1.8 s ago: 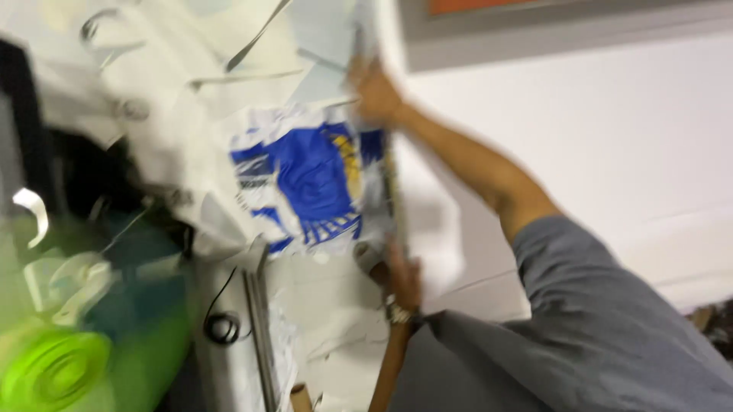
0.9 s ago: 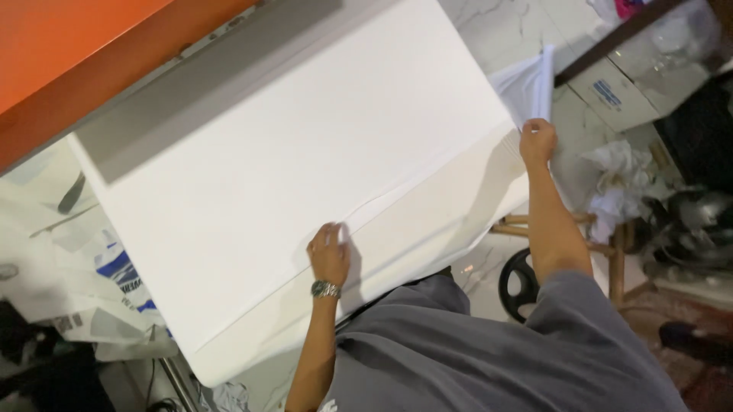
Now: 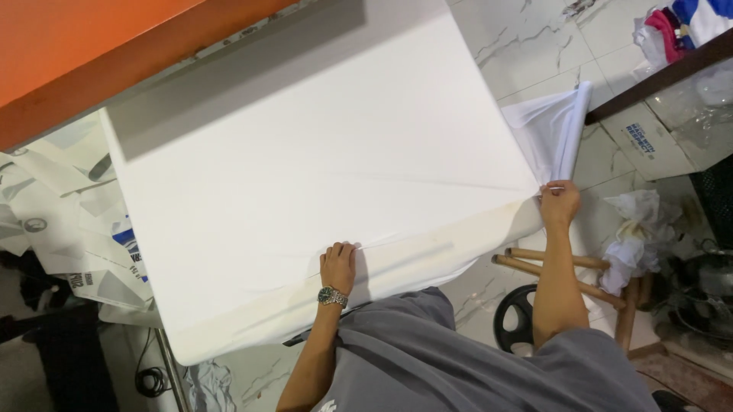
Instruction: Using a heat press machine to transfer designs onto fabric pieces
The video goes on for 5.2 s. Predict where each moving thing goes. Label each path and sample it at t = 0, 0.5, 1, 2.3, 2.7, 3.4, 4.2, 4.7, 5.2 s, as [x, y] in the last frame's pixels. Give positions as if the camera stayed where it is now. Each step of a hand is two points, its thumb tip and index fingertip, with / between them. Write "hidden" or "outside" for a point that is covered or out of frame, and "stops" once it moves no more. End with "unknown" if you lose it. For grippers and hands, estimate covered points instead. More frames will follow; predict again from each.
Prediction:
white fabric piece: [315, 143] [317, 157] [324, 165] [267, 178] [411, 121] stops
left hand: [354, 252]/[354, 250] [357, 254]/[356, 253] [318, 259]/[316, 260] [237, 332]/[242, 323] outside outside outside outside outside
right hand: [542, 188]/[545, 185] [547, 192]/[548, 188] [519, 188]/[514, 181] [326, 300]/[326, 296] unknown

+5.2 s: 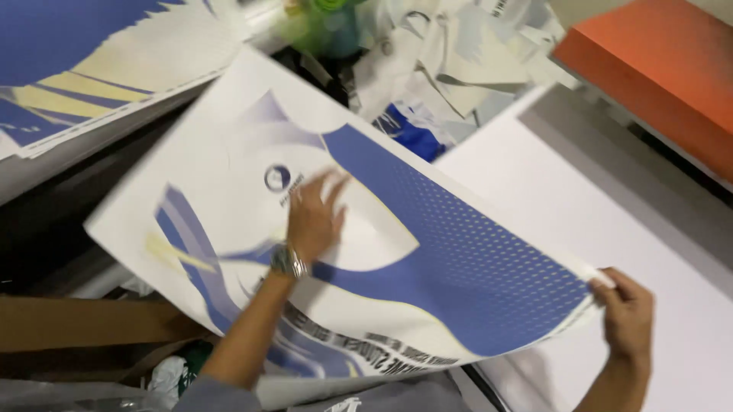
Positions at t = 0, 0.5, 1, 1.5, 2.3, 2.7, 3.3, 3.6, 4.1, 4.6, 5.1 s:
blue and white printed transfer sheet: [338, 235] [543, 339] outside [569, 241] [579, 293] [564, 269] [608, 251] [610, 243] [625, 257] [636, 254] [611, 244]
left hand: [343, 205]/[349, 177] [433, 173]/[436, 170] [491, 185]/[499, 193] [415, 261]/[434, 251] [441, 257]/[440, 234] [446, 223]/[444, 202] [459, 193]/[447, 164] [454, 187]/[439, 159] [437, 188]/[426, 169] [425, 198]/[415, 179] [425, 194]/[415, 174]
right hand: [590, 281]/[589, 286] outside outside outside outside outside outside outside outside outside outside

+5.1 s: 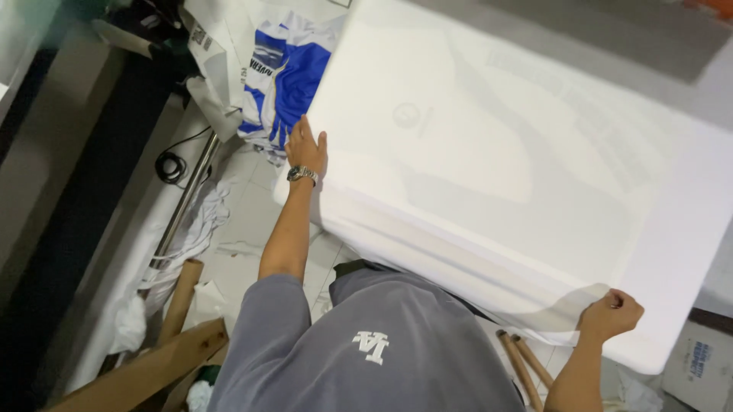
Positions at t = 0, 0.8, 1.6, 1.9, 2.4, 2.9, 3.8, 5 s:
blue and white printed transfer sheet: [487, 149] [576, 117] outside outside outside outside hidden hidden
white padded sliding heat press tray: [515, 160] [515, 160] [511, 141] [521, 116] [540, 86] [496, 90] [552, 81] [552, 81]
orange heat press lid with lever handle: [712, 7] [712, 7] [712, 7] [712, 7] outside outside outside outside
left hand: [322, 133]/[302, 115] [322, 143]/[301, 114] [442, 241]/[439, 245] [447, 219]/[445, 206] [482, 160]/[471, 150] [496, 113]/[485, 106] [606, 57]/[572, 31] [551, 43]/[526, 46]
right hand: [617, 299]/[609, 289] [606, 298]/[607, 294] [478, 242]/[471, 234] [559, 151]/[552, 147] outside unknown

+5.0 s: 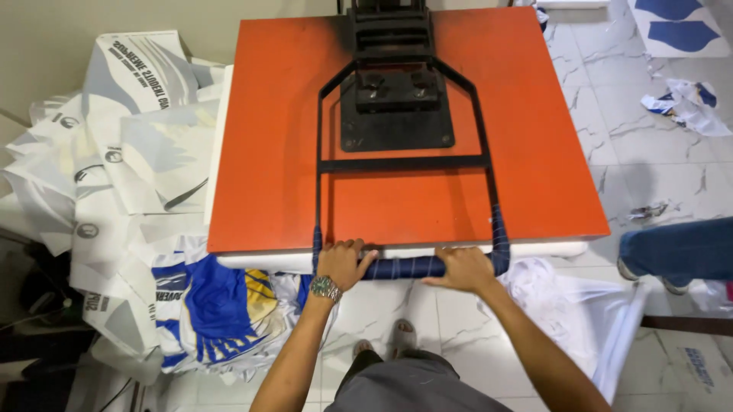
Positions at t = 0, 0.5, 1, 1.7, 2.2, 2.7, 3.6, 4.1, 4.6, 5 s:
left hand: [378, 252]/[365, 250] [368, 255]/[352, 262] stops

